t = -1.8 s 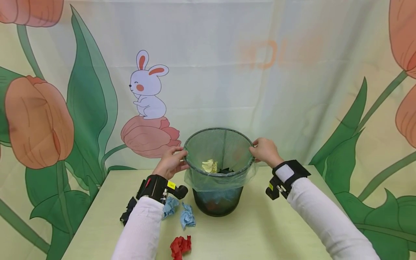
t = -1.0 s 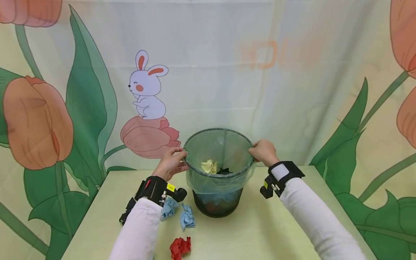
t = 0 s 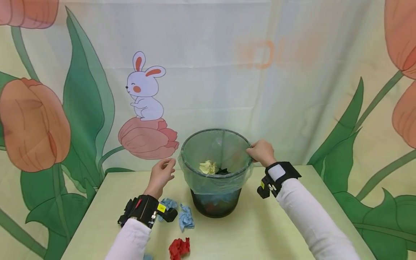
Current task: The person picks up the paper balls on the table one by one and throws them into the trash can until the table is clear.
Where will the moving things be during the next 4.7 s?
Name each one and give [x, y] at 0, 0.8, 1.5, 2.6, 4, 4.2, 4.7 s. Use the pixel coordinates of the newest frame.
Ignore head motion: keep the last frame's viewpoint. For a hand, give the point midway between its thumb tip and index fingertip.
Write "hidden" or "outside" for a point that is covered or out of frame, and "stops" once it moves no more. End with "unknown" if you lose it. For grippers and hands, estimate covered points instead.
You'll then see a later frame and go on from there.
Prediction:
red crumpled paper ball: [179, 248] [179, 248] [179, 248] [185, 244] [181, 238] [180, 234] [176, 217]
left hand: [174, 156] [176, 176] [182, 206] [192, 241] [182, 227] [182, 223] [179, 206]

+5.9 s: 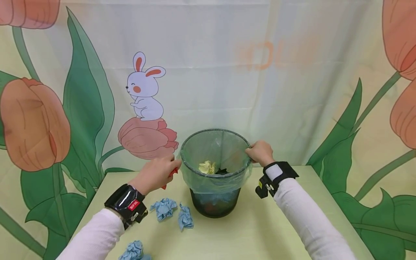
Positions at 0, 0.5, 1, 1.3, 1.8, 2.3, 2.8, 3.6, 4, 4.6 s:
red crumpled paper ball: [173, 173] [179, 161] [193, 150] [200, 147] [208, 146] [214, 145] [216, 144] [202, 169] stops
left hand: [175, 168] [181, 159] [192, 150] [198, 147] [204, 146] [211, 145] [213, 144] [214, 144] [213, 145] [203, 149]

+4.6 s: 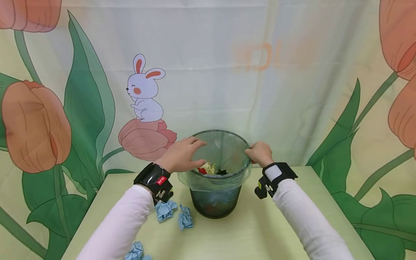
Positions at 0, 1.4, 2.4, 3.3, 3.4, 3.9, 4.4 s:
light blue crumpled paper ball: [136, 252] [136, 252] [136, 252] [144, 251] [143, 250] [145, 246] [147, 238]
left hand: [202, 150] [160, 182] [153, 231] [154, 239] [153, 238] [151, 235] [153, 227]

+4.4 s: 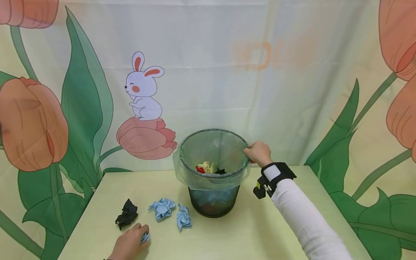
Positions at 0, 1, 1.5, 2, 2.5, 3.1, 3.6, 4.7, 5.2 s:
light blue crumpled paper ball: [145, 238] [154, 196] [157, 178] [160, 163] [170, 149] [186, 144] [203, 145] [215, 150] [214, 173]
left hand: [151, 227] [158, 191] [160, 175] [163, 161] [172, 148] [187, 144] [201, 145] [212, 149] [211, 150]

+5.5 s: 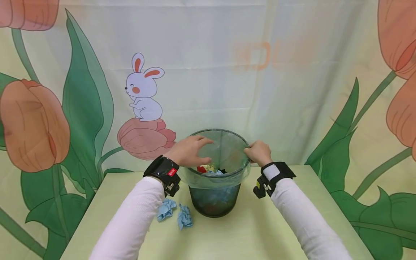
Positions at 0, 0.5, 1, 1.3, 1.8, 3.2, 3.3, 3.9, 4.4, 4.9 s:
black crumpled paper ball: [130, 214] [130, 214] [130, 214] [130, 214] [130, 214] [132, 215] [132, 216] [135, 229] [135, 227] [137, 207]
left hand: [207, 149] [189, 146] [171, 149] [165, 155] [150, 174] [144, 213] [143, 214] [141, 220] [142, 217] [144, 200]

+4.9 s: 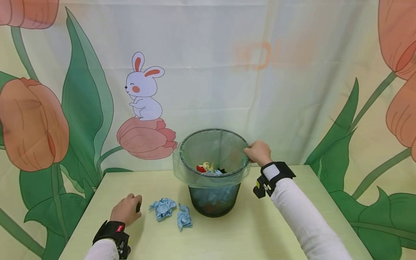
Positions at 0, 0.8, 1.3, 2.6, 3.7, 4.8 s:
black crumpled paper ball: [138, 207] [140, 177] [143, 161] [173, 137] [206, 142] hidden
left hand: [143, 200] [145, 173] [148, 160] [175, 140] [207, 142] [215, 144]

